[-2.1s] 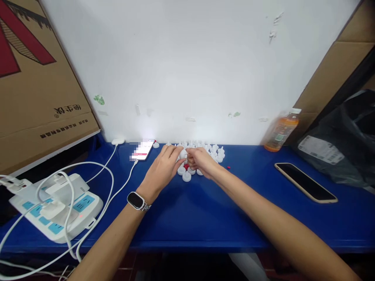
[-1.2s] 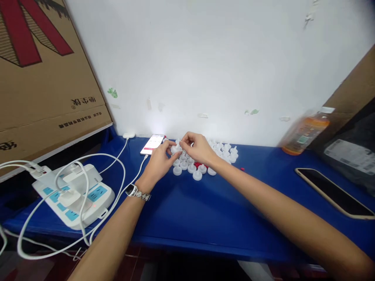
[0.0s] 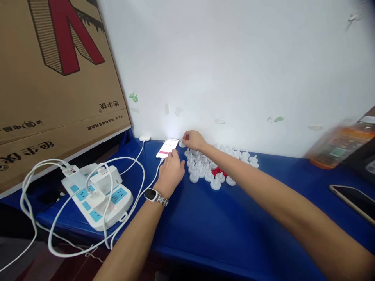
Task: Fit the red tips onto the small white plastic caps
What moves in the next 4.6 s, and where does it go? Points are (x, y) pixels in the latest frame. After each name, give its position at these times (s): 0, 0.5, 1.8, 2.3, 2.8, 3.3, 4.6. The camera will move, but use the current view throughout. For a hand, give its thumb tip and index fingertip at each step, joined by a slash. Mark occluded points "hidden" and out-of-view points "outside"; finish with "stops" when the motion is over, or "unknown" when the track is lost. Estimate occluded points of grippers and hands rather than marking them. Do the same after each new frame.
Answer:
small red tip: (271, 182) (271, 182) (271, 182) (271, 182) (271, 182) (271, 182) (251, 176)
white plastic cap: hidden hidden (218, 178) (209, 180) (211, 187) (214, 184) hidden
left hand: (183, 161)/(180, 157) (220, 167)/(222, 160) (217, 162)/(217, 164) (213, 187)/(211, 178) (214, 194)/(211, 186) (212, 188)/(209, 178) (242, 176)/(238, 173)
right hand: (184, 142)/(183, 142) (220, 155)/(225, 168) (234, 150)/(239, 164) (220, 167)/(220, 168) (219, 177)/(221, 178) (216, 178)/(215, 177) (251, 181)/(245, 177)

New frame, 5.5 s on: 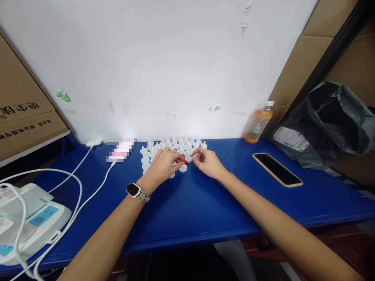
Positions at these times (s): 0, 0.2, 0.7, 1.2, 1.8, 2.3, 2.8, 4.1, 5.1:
left hand: (185, 162)/(184, 163) (185, 162)/(183, 164) (185, 163)/(183, 166) (184, 162)/(181, 162) (173, 161)/(169, 161) (171, 173)/(165, 172) (167, 173)/(165, 171) (169, 159)/(170, 163) (174, 168)/(174, 153)
right hand: (194, 159)/(192, 157) (190, 159)/(188, 157) (192, 163)/(192, 164) (199, 158)/(196, 154) (194, 156)/(193, 154) (184, 167)/(181, 164) (179, 162)/(179, 163) (177, 169)/(179, 166) (169, 160)/(173, 161)

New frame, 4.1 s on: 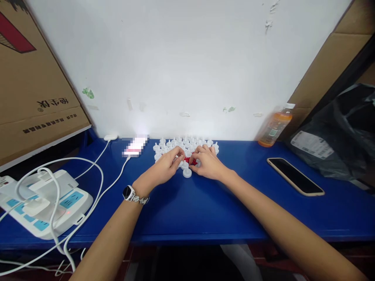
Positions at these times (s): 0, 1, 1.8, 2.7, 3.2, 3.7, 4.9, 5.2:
white plastic cap: (187, 173) (187, 173) (187, 173) (179, 177) stops
left hand: (184, 156)/(184, 160) (188, 165)/(188, 151) (190, 163)/(189, 148) (175, 160)/(174, 158) (178, 157)/(177, 159) (182, 150)/(184, 157) (187, 168)/(191, 157) (188, 168)/(191, 150)
right hand: (190, 167)/(192, 165) (186, 157)/(188, 159) (186, 158)/(191, 160) (181, 171)/(177, 170) (189, 164)/(187, 164) (192, 164)/(194, 163) (188, 152)/(195, 156) (187, 154)/(194, 158)

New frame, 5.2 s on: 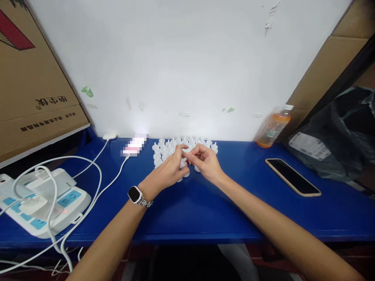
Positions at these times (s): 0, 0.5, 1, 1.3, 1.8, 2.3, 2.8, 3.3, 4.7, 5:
white plastic cap: (178, 177) (178, 177) (168, 176) stops
white plastic cap: hidden hidden hidden hidden (160, 158) (165, 155) (178, 159) (181, 159) (186, 176) (186, 176)
left hand: (187, 168)/(190, 150) (187, 171)/(182, 162) (171, 171)/(171, 172) (181, 170)/(179, 156) (166, 161)/(163, 161) (171, 157)/(169, 158) (185, 162)/(184, 157) (188, 164)/(186, 147) (175, 155)/(174, 160) (176, 160)/(175, 161)
right hand: (186, 154)/(193, 158) (194, 162)/(199, 162) (188, 172)/(190, 167) (180, 163)/(181, 164) (171, 168)/(174, 166) (175, 159)/(175, 161) (182, 151)/(187, 155) (181, 154)/(188, 157) (184, 160)/(184, 161) (185, 159)/(186, 158)

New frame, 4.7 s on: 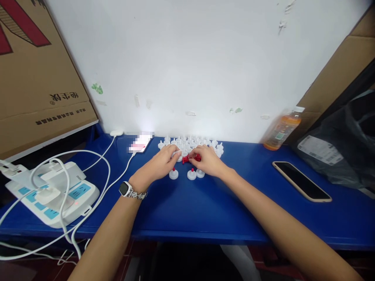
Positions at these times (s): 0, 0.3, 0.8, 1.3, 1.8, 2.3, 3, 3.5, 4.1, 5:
white plastic cap: (176, 155) (177, 157) (178, 155) (186, 156) (184, 153) (180, 167) stops
white plastic cap: hidden hidden hidden hidden hidden hidden (178, 152) (177, 152) (178, 152) (186, 152)
left hand: (182, 153)/(181, 158) (183, 158)/(182, 159) (183, 157)/(184, 156) (190, 161)/(191, 150) (189, 159)/(188, 142) (173, 150)/(174, 148) (181, 155)/(182, 150) (182, 155)/(181, 150) (185, 155)/(184, 151) (190, 156)/(191, 141)
right hand: (190, 159)/(190, 159) (191, 157)/(192, 156) (190, 150)/(190, 151) (189, 151)/(193, 153) (184, 150)/(191, 155) (180, 162)/(180, 164) (182, 146)/(181, 148) (187, 160)/(187, 160) (191, 144)/(192, 145) (189, 146)/(198, 150)

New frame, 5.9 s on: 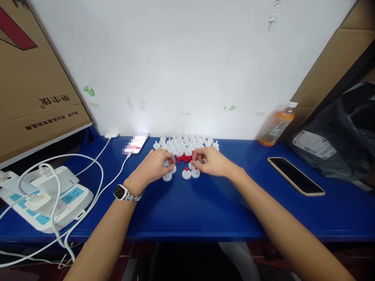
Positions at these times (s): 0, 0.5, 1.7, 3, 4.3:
white plastic cap: hidden (162, 156) (169, 152) (174, 152) (176, 151)
left hand: (175, 165)/(175, 166) (169, 154)/(169, 156) (174, 154)/(173, 155) (179, 158)/(178, 136) (182, 156)/(181, 144)
right hand: (194, 163)/(195, 165) (180, 150)/(181, 150) (179, 155)/(180, 154) (174, 141)/(180, 156) (179, 140)/(183, 152)

